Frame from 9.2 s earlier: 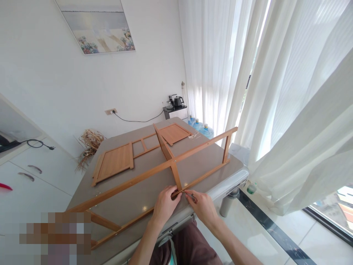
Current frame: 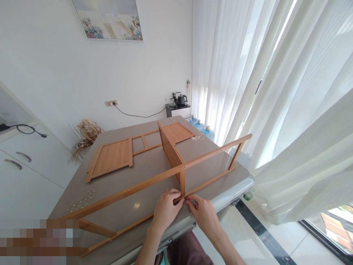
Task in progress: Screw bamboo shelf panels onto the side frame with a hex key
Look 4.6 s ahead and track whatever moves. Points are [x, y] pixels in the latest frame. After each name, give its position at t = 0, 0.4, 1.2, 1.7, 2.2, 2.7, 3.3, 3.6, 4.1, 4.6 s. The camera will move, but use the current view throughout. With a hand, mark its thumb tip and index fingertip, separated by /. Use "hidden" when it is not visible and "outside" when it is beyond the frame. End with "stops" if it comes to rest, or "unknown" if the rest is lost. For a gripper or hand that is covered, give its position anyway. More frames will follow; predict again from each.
right hand: [190, 201]/[187, 201] [190, 201]/[187, 203] [200, 204]/[199, 213] [196, 200]/[195, 207] [195, 203]/[193, 207] [196, 203]/[193, 207] [192, 203]/[190, 205] stops

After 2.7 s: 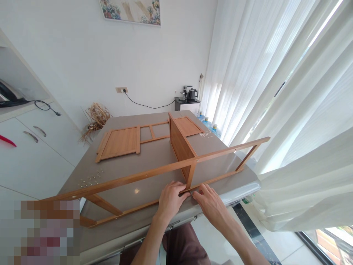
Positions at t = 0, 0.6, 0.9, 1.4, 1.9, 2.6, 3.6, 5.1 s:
small metal hex key: [198, 193] [197, 195] [200, 203] [200, 203] [199, 201] [199, 201] [199, 202] [197, 195]

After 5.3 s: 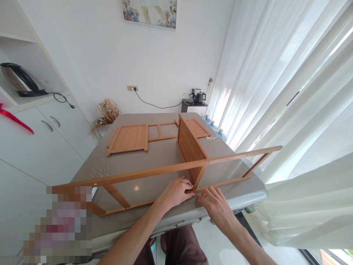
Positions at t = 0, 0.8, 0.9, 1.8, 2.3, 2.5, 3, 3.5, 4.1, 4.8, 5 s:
small metal hex key: [203, 197] [204, 202] [205, 202] [199, 197] [199, 196] [198, 196] [198, 196] [205, 204] [205, 205] [199, 196] [199, 195]

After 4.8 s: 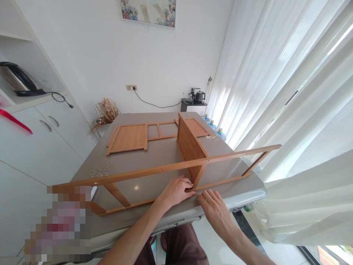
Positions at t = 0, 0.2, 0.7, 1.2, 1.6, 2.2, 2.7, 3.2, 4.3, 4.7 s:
small metal hex key: [199, 194] [199, 194] [198, 194] [197, 193] [198, 194] [203, 202] [200, 198] [209, 205] stops

